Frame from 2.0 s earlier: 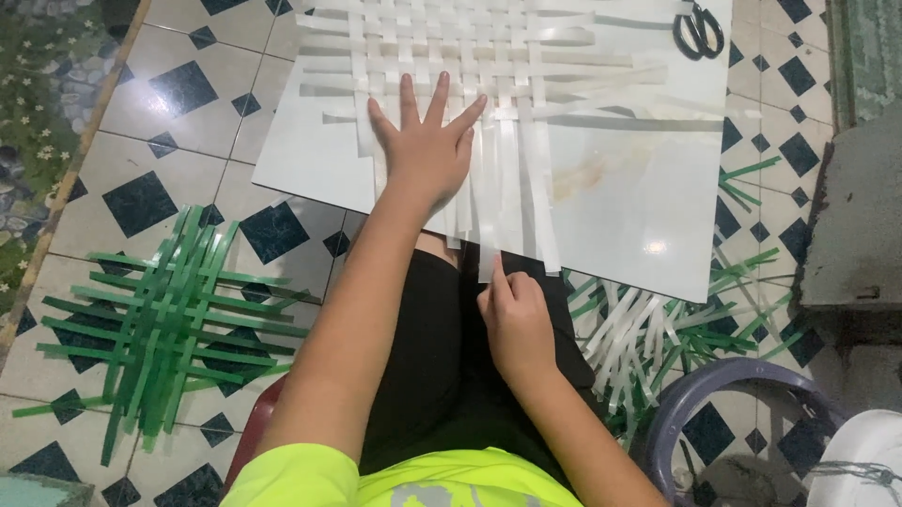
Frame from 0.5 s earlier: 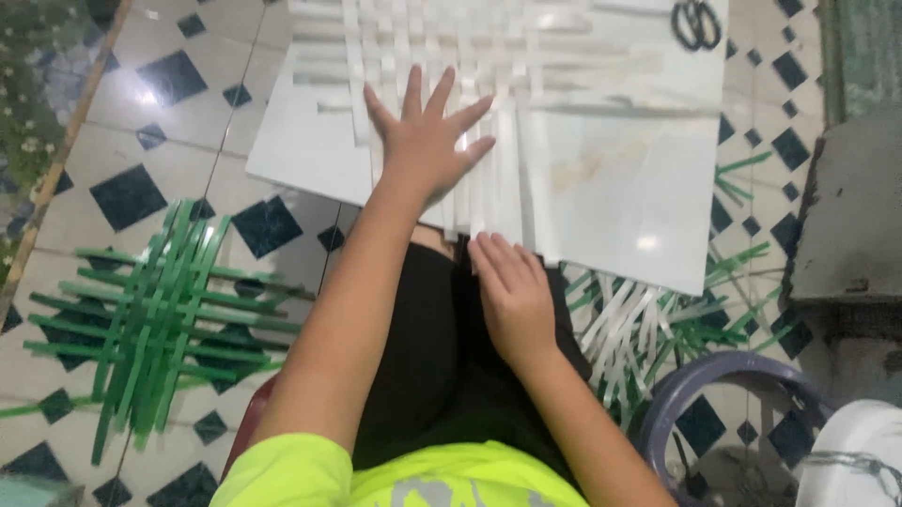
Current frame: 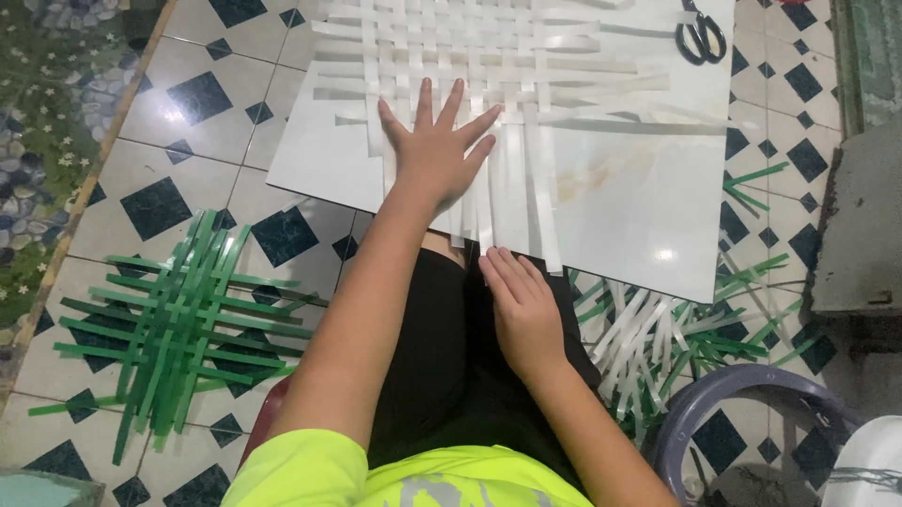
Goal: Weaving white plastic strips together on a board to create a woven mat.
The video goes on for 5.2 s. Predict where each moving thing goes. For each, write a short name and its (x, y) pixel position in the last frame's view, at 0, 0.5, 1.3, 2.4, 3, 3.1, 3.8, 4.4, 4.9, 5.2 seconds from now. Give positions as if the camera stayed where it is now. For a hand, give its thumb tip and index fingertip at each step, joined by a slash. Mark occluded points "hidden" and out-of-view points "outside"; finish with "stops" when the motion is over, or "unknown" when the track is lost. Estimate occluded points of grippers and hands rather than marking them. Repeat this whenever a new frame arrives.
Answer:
woven mat of white plastic strips: (476, 73) (476, 76) (477, 73) (453, 78) (451, 78) (450, 79) (450, 80) stops
white plastic strip: (482, 180) (481, 196) (482, 199) (465, 153) (468, 152) (468, 153) (469, 154) (471, 161) (472, 160) (472, 152)
left hand: (494, 134)/(498, 105) (493, 134)/(499, 105) (493, 134)/(498, 104) (423, 104)/(440, 79) (424, 104)/(440, 79) (424, 103)/(441, 79) (424, 99)/(442, 70) stops
right hand: (504, 283)/(483, 260) (512, 313)/(486, 289) (508, 324)/(486, 299) (478, 250)/(464, 200) (487, 211)/(483, 193) (483, 208)/(484, 192) (491, 204)/(470, 193) (485, 242)/(470, 230) (483, 252)/(469, 232) (466, 243)/(466, 216)

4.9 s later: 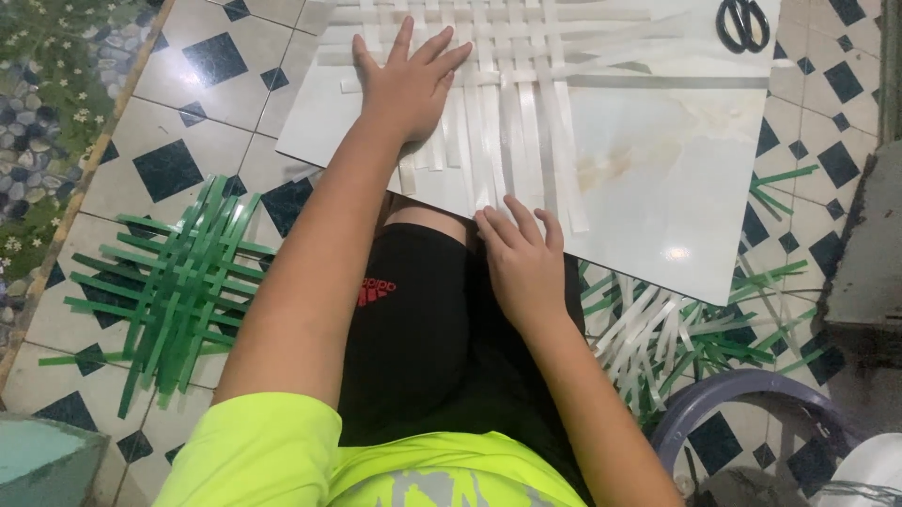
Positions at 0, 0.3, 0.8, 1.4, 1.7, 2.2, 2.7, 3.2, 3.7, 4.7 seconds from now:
white plastic strip: (489, 139) (490, 130) (478, 100) (482, 116) (481, 116) (479, 115) (479, 111) (478, 122) (479, 133) (480, 135)
right hand: (494, 235)/(480, 215) (477, 225)/(479, 198) (480, 155)/(465, 136) (492, 219)/(486, 176) (502, 196)/(485, 173) (501, 183)/(489, 176) (514, 176)/(481, 146) (507, 204)/(480, 179) (495, 214)/(481, 204) (501, 239)/(482, 207)

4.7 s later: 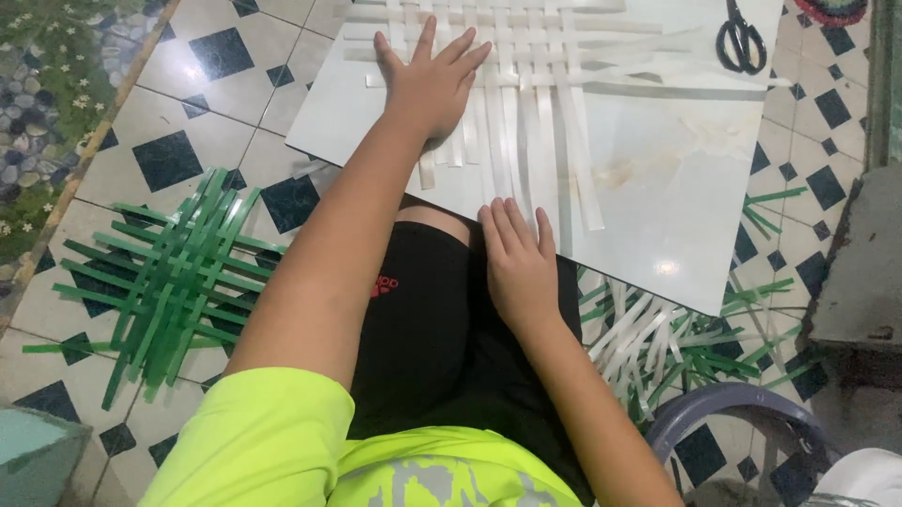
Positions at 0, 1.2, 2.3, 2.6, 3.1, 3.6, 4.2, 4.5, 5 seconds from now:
left hand: (468, 69)/(487, 43) (477, 80)/(478, 41) (487, 80)/(482, 39) (489, 79)/(482, 39) (458, 50)/(456, 23) (460, 56)/(463, 47) (474, 71)/(464, 31) stops
right hand: (503, 241)/(485, 209) (517, 157)/(500, 142) (520, 185)/(494, 168) (518, 203)/(495, 173) (492, 181)/(480, 158) (504, 154)/(483, 131) (504, 168)/(485, 157) (505, 197)/(489, 182) (489, 217)/(485, 188)

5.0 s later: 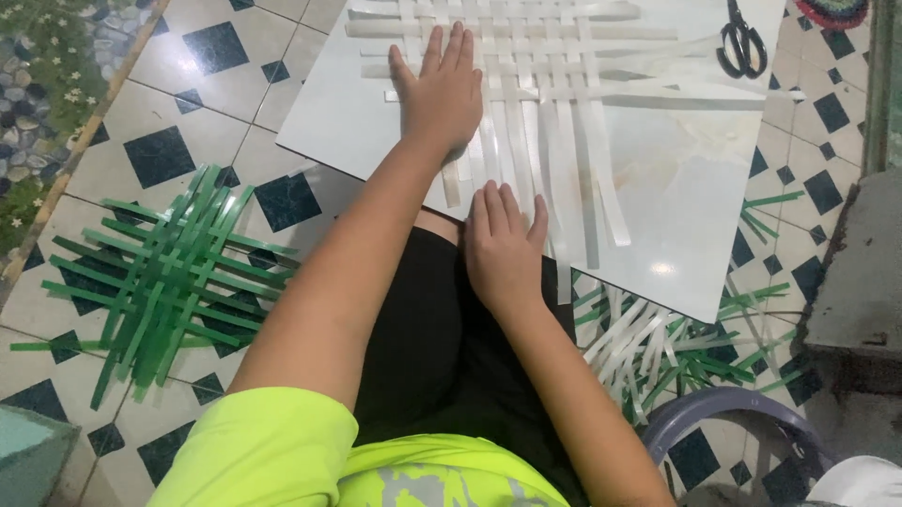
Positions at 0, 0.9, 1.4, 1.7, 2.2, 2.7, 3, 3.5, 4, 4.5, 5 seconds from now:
woven mat of white plastic strips: (507, 66) (503, 78) (508, 83) (509, 81) (508, 85) (509, 78) (507, 71) stops
left hand: (475, 72)/(467, 31) (437, 76)/(453, 56) (445, 85)/(448, 46) stops
right hand: (484, 221)/(481, 191) (482, 198)/(485, 180) (503, 174)/(486, 166) (493, 169)/(484, 153) (523, 201)/(510, 184) (508, 216)/(503, 216) (503, 224)/(494, 216) (498, 222)/(500, 200) (517, 175)/(511, 164) (509, 196)/(490, 193) (504, 210)/(488, 203)

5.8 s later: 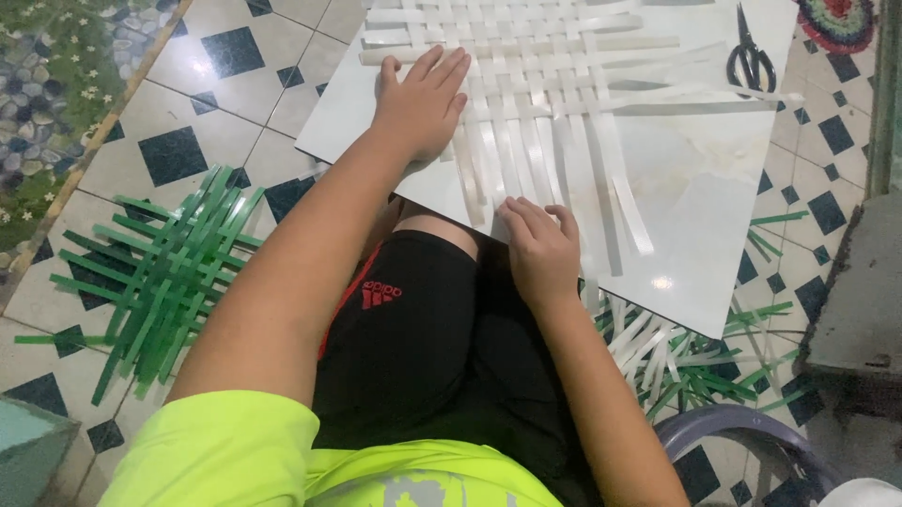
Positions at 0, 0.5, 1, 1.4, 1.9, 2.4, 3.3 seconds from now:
right hand: (519, 216)/(505, 211) (523, 216)/(507, 211) (503, 212)/(495, 187) (496, 173)/(476, 154) (492, 180)/(475, 157) (491, 191)/(479, 168) (511, 177)/(501, 196)

